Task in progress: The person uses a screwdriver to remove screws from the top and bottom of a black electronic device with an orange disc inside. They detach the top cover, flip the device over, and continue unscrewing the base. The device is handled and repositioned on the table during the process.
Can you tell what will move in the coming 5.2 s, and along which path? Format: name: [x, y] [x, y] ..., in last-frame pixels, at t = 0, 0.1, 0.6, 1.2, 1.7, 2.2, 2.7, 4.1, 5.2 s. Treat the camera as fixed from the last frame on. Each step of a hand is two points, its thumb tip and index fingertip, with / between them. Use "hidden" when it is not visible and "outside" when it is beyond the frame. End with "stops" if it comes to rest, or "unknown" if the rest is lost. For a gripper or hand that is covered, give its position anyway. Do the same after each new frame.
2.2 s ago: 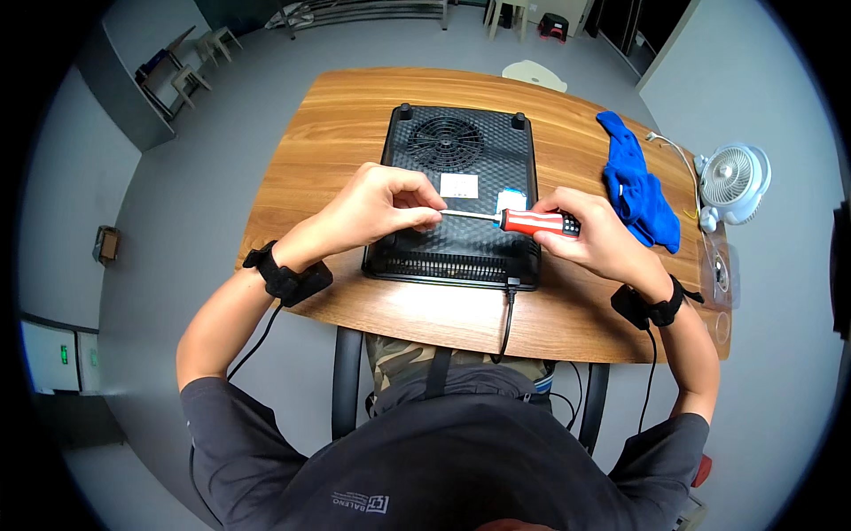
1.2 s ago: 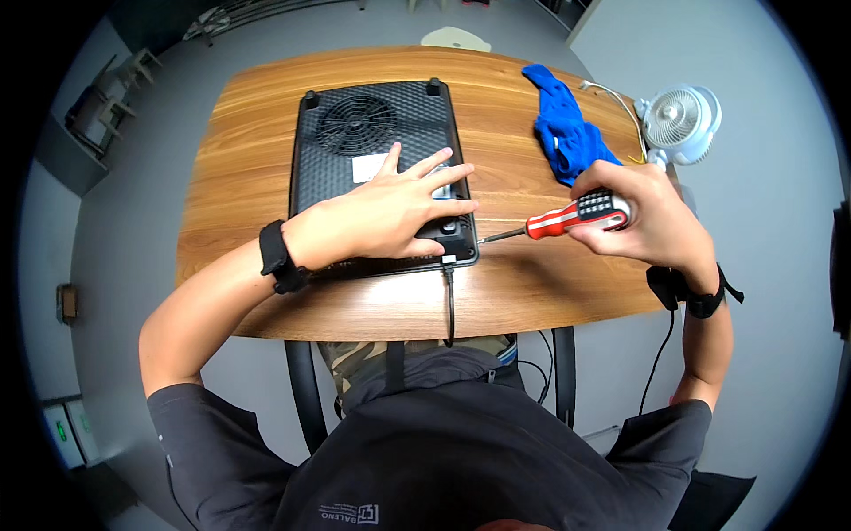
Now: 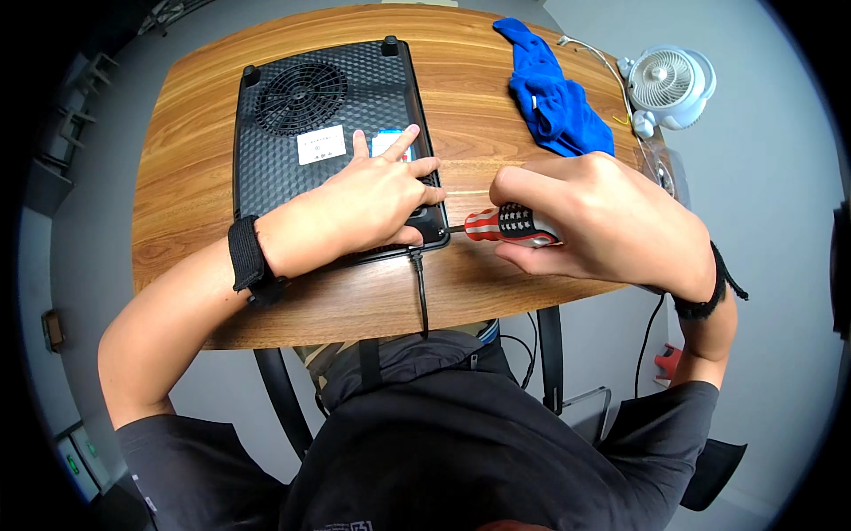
stars-and-stripes screwdriver: [495, 224] [488, 224] [487, 199] [473, 213] hidden hidden hidden hidden hidden
left hand: [413, 238]/[437, 191] [414, 240]/[439, 191] [416, 238]/[440, 192] [414, 235]/[440, 186] [414, 238]/[433, 196] [421, 237]/[442, 177] [414, 242]/[437, 189] [407, 243]/[434, 186] [398, 238]/[422, 182]
right hand: [515, 247]/[516, 204] [505, 253]/[516, 209] [473, 218]/[502, 174] [461, 230]/[487, 176] [461, 205]/[460, 156] [470, 218]/[443, 154] [478, 221]/[476, 191] [469, 226]/[460, 187] [456, 236]/[455, 189]

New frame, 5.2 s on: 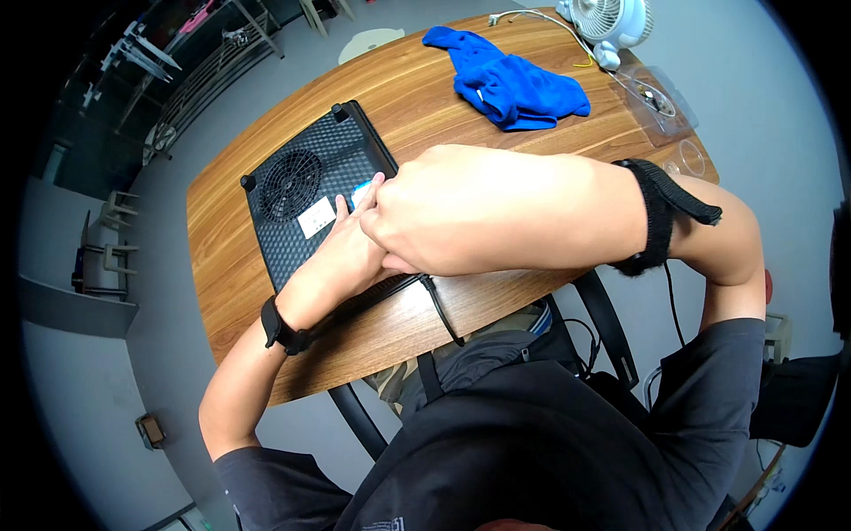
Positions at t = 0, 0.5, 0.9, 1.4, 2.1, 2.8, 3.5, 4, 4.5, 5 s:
stars-and-stripes screwdriver: hidden hidden hidden hidden hidden hidden hidden hidden [342, 213] [259, 302]
left hand: [410, 266]/[412, 212] [414, 268]/[418, 207] [418, 266]/[421, 204] [418, 271]/[419, 214] [416, 269]/[413, 215] [402, 278]/[406, 209] [378, 297]/[374, 215] [377, 297]/[376, 216] [303, 276]/[301, 246] [259, 347]/[256, 338]
right hand: [402, 256]/[393, 219] [414, 246]/[403, 225] [426, 249]/[411, 217] [429, 248]/[419, 226] [433, 245]/[425, 228] [432, 232]/[422, 216] [433, 245]/[408, 210] [428, 228]/[421, 196] [370, 215]/[358, 171] [271, 300]/[258, 269]

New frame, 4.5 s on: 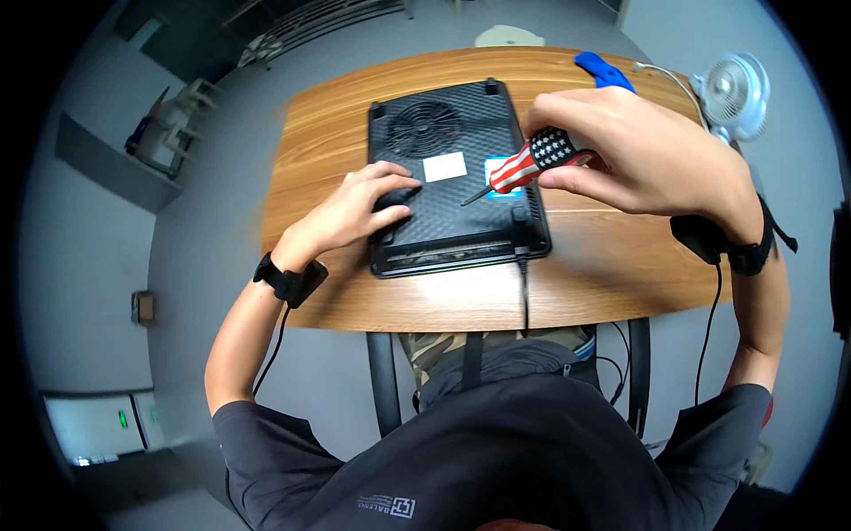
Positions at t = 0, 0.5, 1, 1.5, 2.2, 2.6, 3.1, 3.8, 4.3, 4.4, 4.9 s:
stars-and-stripes screwdriver: [521, 167] [383, 212] [393, 221] [389, 213] [386, 197] [394, 192] [403, 191] [406, 195] [407, 203] [404, 210] [363, 231]
small silver screw: hidden [323, 263] [326, 261] [338, 250] [359, 230] [360, 228] [365, 227] [354, 247] [356, 254] [355, 258] [333, 269]
left hand: [408, 213]/[415, 186] [318, 265]/[319, 255] [323, 262]/[322, 257] [320, 242]/[317, 235] [354, 236]/[363, 230] [350, 231]/[361, 225] [355, 229]/[365, 224] [368, 245]/[373, 218] [390, 241]/[397, 178] [392, 246]/[400, 178] [397, 251]/[402, 182]
right hand: [549, 180]/[549, 140] [401, 214]/[397, 181] [414, 223]/[406, 191] [411, 221]/[407, 184] [417, 204]/[406, 169] [423, 200]/[415, 165] [431, 202]/[425, 165] [422, 207]/[429, 162] [425, 213]/[423, 165] [425, 218]/[412, 171] [384, 236]/[366, 198]

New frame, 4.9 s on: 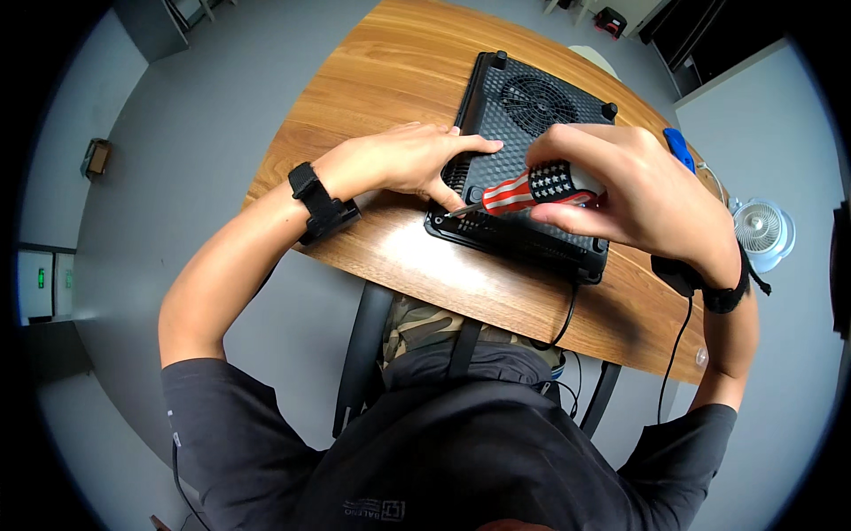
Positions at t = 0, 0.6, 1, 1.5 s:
stars-and-stripes screwdriver: [516, 194] [473, 196] [461, 195] [461, 176]
small silver screw: [444, 216] [428, 223] [425, 221] hidden
left hand: [453, 212]/[490, 144] [457, 210]/[479, 160] [451, 210]/[462, 175] [454, 209]/[459, 174]
right hand: [543, 216]/[541, 161] [498, 211]/[483, 167] [479, 210]/[464, 171] [461, 196]/[477, 150]

